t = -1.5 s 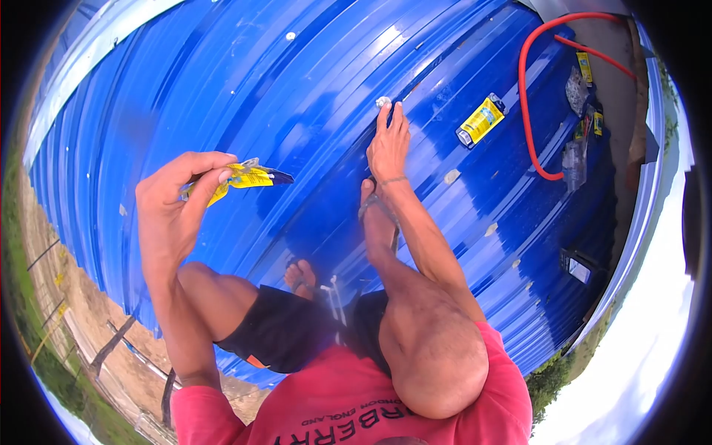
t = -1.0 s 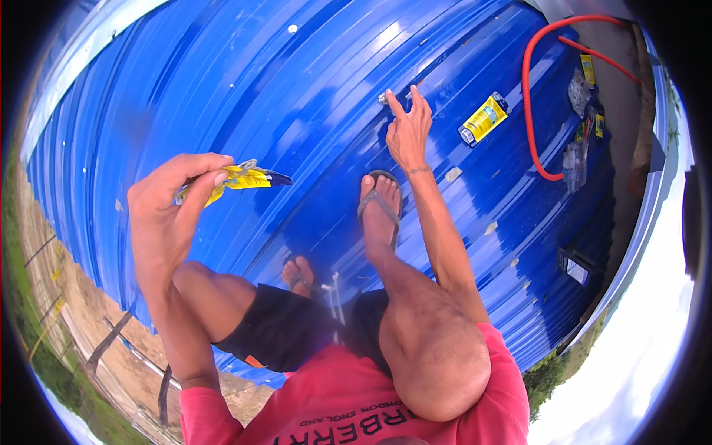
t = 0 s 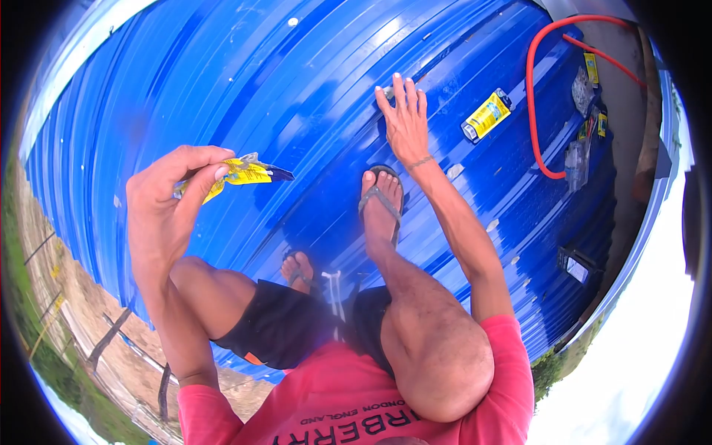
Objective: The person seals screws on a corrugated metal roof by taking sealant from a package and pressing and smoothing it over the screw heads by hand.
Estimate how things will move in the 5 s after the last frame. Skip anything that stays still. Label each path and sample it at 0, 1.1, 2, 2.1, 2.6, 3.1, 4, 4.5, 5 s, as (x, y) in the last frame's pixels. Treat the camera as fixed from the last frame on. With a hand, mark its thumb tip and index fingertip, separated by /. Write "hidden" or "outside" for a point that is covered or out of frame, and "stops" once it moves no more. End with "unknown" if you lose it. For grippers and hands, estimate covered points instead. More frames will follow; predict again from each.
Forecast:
yellow sealant pouch: (240, 171) (232, 173) (221, 170) (221, 170) (230, 164) (229, 168) (228, 170) (226, 167) (233, 167)
left hand: (219, 166)/(224, 152) (207, 171)/(213, 157) (201, 166)/(205, 153) (200, 165)/(204, 152) (212, 157)/(216, 146) (210, 161)/(214, 150) (210, 165)/(214, 153) (207, 161)/(212, 151) (213, 160)/(216, 151)
right hand: (391, 111)/(380, 88) (397, 129)/(389, 94) (398, 128)/(384, 98) (400, 130)/(388, 99) (399, 130)/(390, 100) (397, 128)/(390, 96) (392, 131)/(385, 97) (398, 132)/(386, 102) (402, 131)/(395, 99)

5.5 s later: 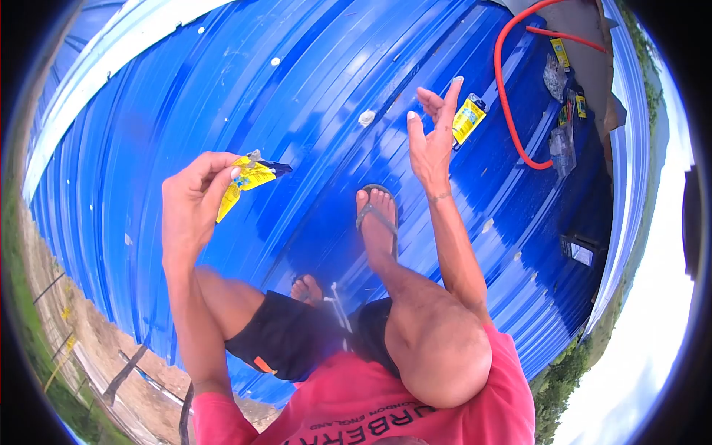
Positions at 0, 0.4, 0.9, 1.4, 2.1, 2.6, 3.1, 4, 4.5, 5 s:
yellow sealant pouch: (244, 179) (310, 172) (307, 181) (216, 181) (171, 102) hidden hidden (200, 61) (192, 150) (200, 162)
left hand: (236, 169)/(239, 162) (296, 146)/(303, 134) (308, 186)/(325, 210) (202, 187)/(222, 174) (161, 112)/(159, 94) (193, 72)/(194, 40) (198, 67)/(207, 41) (189, 58)/(192, 52) (177, 147)/(179, 144) (185, 159)/(188, 156)
right hand: (411, 115)/(454, 82) (333, 151)/(383, 74) (321, 179)/(383, 55) (219, 172)/(225, 86) (157, 99)/(164, 90) (220, 34)/(212, 40) (252, 41)/(239, 33) (273, 25)/(237, 14) (296, 53)/(275, 51) (295, 59)/(269, 51)

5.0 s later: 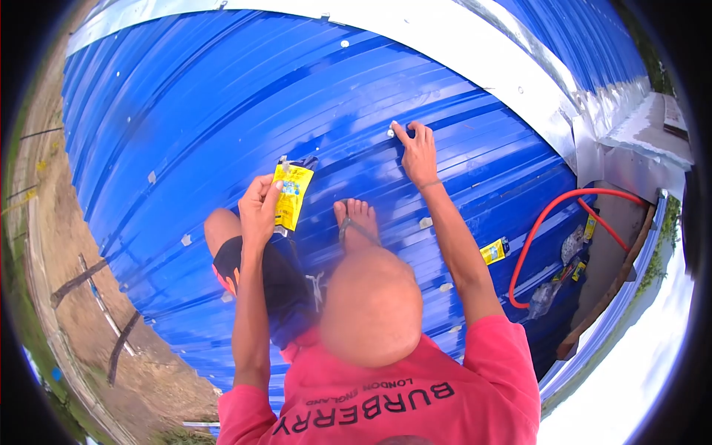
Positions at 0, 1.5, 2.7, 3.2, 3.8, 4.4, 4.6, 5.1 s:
yellow sealant pouch: (290, 194) (285, 196) (266, 196) (266, 198) (282, 204) (334, 191) (338, 183) (336, 197)
left hand: (278, 183)/(279, 177) (272, 187)/(275, 180) (251, 186)/(253, 180) (253, 188)/(254, 182) (265, 190)/(274, 186) (334, 193)/(336, 189) (333, 183)/(335, 184) (331, 189)/(331, 185)
right hand: (410, 145)/(396, 124) (410, 144)/(398, 124) (409, 147)/(392, 124) (401, 167)/(397, 134) (390, 158)/(383, 127) (347, 183)/(375, 140) (345, 182)/(369, 141) (345, 184)/(361, 144)

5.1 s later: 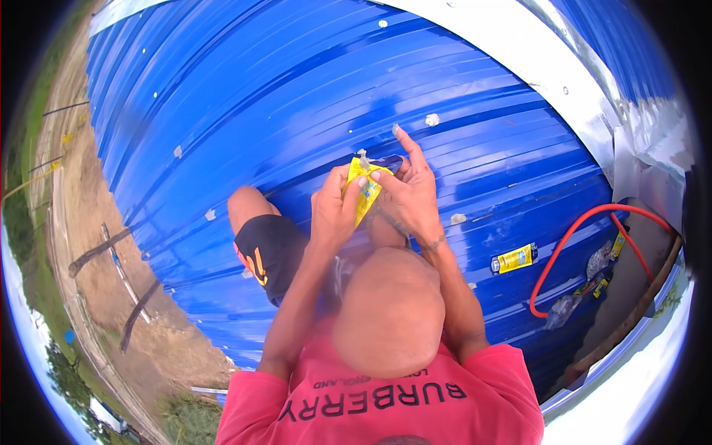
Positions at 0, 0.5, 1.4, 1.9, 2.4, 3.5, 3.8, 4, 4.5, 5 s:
yellow sealant pouch: (365, 187) (366, 194) (366, 203) (349, 198) (356, 202) (326, 205) (323, 205) (325, 205) stops
left hand: (360, 178)/(361, 173) (360, 180)/(358, 177) (353, 175)/(357, 169) (344, 172)/(344, 171) (348, 170)/(347, 173) (318, 181)/(318, 180) (315, 182)/(315, 181) (317, 181)/(318, 180) (319, 181)/(319, 180) (322, 177)/(322, 176)
right hand: (376, 174)/(396, 132) (373, 173)/(389, 132) (371, 174)/(385, 134) (378, 183)/(365, 170) (398, 187)/(377, 163) (438, 125)/(427, 114) (441, 150)/(428, 124) (440, 141)/(429, 117) (446, 153)/(434, 127) (443, 151)/(434, 121)

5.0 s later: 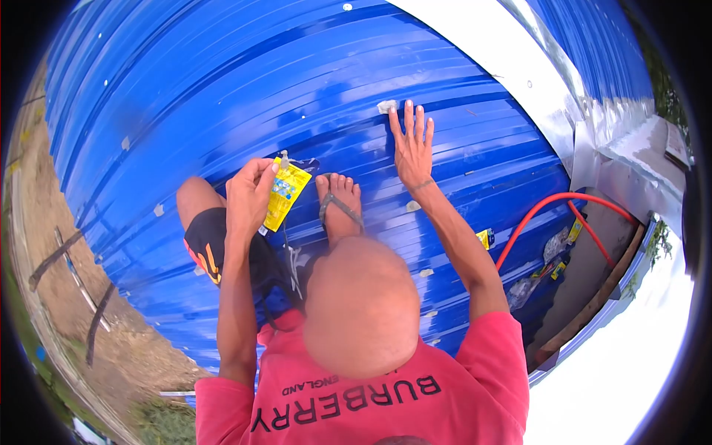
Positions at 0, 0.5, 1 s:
right hand: (401, 138)/(393, 108) (401, 134)/(393, 104) (389, 148)/(387, 114)

